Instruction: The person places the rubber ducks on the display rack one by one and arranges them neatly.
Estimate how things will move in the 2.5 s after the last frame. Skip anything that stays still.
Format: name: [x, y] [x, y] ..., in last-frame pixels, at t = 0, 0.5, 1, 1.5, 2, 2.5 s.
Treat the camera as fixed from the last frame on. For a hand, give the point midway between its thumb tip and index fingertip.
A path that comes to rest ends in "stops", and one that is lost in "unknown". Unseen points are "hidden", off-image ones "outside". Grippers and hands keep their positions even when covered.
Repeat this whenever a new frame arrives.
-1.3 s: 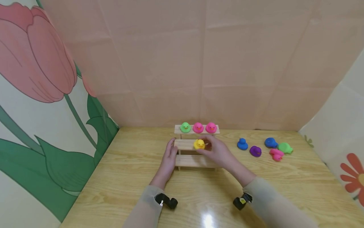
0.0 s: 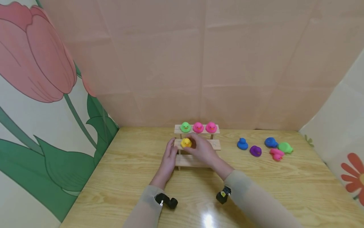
right hand: [191, 143] [191, 143] [191, 143] [192, 143] [206, 145] [227, 144]

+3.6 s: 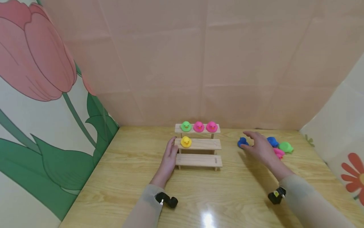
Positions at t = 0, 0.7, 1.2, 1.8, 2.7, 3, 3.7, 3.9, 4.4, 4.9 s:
blue rubber duck: [243, 143] [243, 143] [241, 143] [241, 145] [240, 145] [240, 144] [238, 143] [237, 144] [231, 144] [221, 144]
right hand: [249, 139] [248, 141] [245, 142] [245, 144] [245, 144] [245, 145] [244, 143] [243, 143] [238, 144] [227, 144]

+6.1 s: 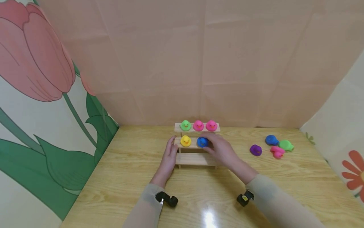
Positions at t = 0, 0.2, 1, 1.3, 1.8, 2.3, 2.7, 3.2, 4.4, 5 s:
right hand: [208, 142] [206, 142] [204, 142] [204, 142] [203, 141] [203, 141] [212, 143] [224, 146] [257, 144] [262, 148]

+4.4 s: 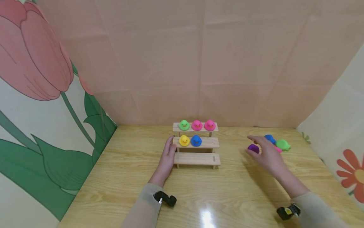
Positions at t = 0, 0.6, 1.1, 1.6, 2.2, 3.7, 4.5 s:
purple rubber duck: [253, 149] [253, 149] [253, 149] [253, 149] [252, 149] [237, 144] [222, 142]
right hand: [255, 144] [260, 147] [259, 149] [258, 148] [257, 149] [242, 144] [227, 143]

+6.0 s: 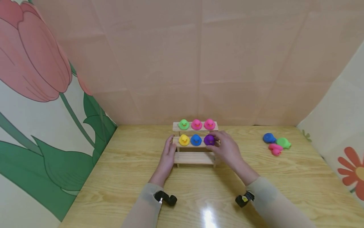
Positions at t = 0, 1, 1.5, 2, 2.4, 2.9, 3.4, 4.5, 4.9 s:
right hand: [215, 141] [218, 141] [226, 141] [248, 142] [267, 142] [280, 143] [282, 147] [279, 151] [280, 150]

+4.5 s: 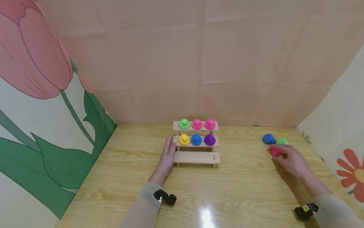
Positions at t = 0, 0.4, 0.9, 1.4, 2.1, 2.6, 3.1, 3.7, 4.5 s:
pink rubber duck: [276, 151] [277, 150] [276, 150] [275, 151] [273, 154] [271, 154] [264, 149] [247, 149] [221, 152]
right hand: [278, 152] [279, 151] [279, 151] [279, 151] [279, 155] [278, 154] [268, 151] [253, 149] [226, 154]

